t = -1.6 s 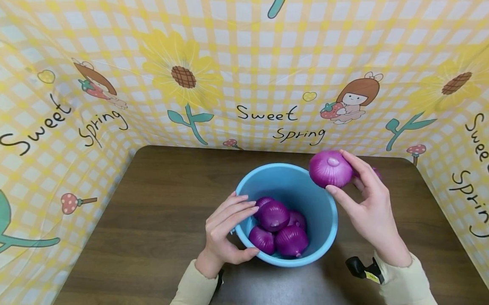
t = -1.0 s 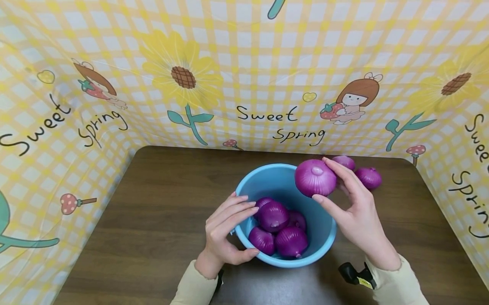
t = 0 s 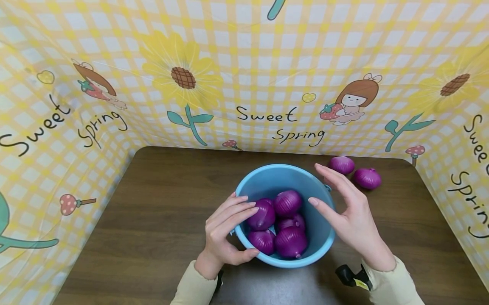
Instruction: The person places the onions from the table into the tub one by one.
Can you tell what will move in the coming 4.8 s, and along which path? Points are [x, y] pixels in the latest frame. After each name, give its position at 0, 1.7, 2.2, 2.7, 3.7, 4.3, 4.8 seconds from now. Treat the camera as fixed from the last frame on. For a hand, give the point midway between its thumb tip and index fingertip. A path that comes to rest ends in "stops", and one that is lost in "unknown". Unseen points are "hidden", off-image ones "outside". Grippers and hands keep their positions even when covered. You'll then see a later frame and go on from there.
right hand: [305, 185] [339, 170] [360, 164] [377, 157] [392, 144] [390, 143] [382, 150]

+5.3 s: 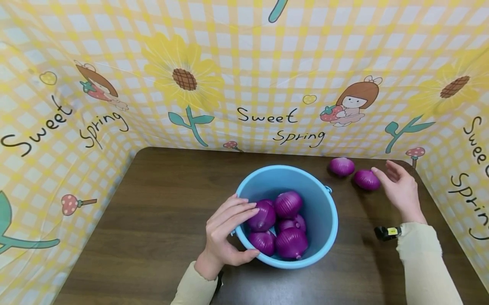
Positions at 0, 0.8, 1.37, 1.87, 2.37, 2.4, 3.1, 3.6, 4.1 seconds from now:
purple onion: [367, 180] [368, 180] [368, 180] [369, 180] [370, 177] [371, 177] [370, 166] [370, 164] [369, 162]
right hand: [371, 164] [362, 174] [363, 174] [363, 175] [366, 173] [367, 173] [366, 164] [365, 161] [364, 159]

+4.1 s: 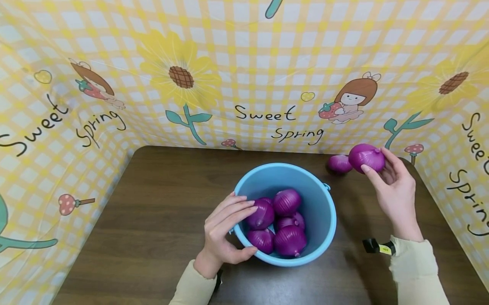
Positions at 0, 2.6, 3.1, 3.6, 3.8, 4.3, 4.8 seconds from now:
purple onion: [367, 159] [345, 164] [338, 169] [328, 176] [324, 180] [314, 187] [305, 198]
right hand: [363, 157] [340, 165] [333, 170] [323, 177] [318, 181] [311, 189] [300, 199]

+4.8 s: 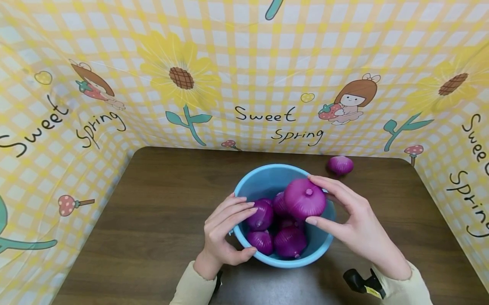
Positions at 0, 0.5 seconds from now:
purple onion: [305, 199] [279, 225]

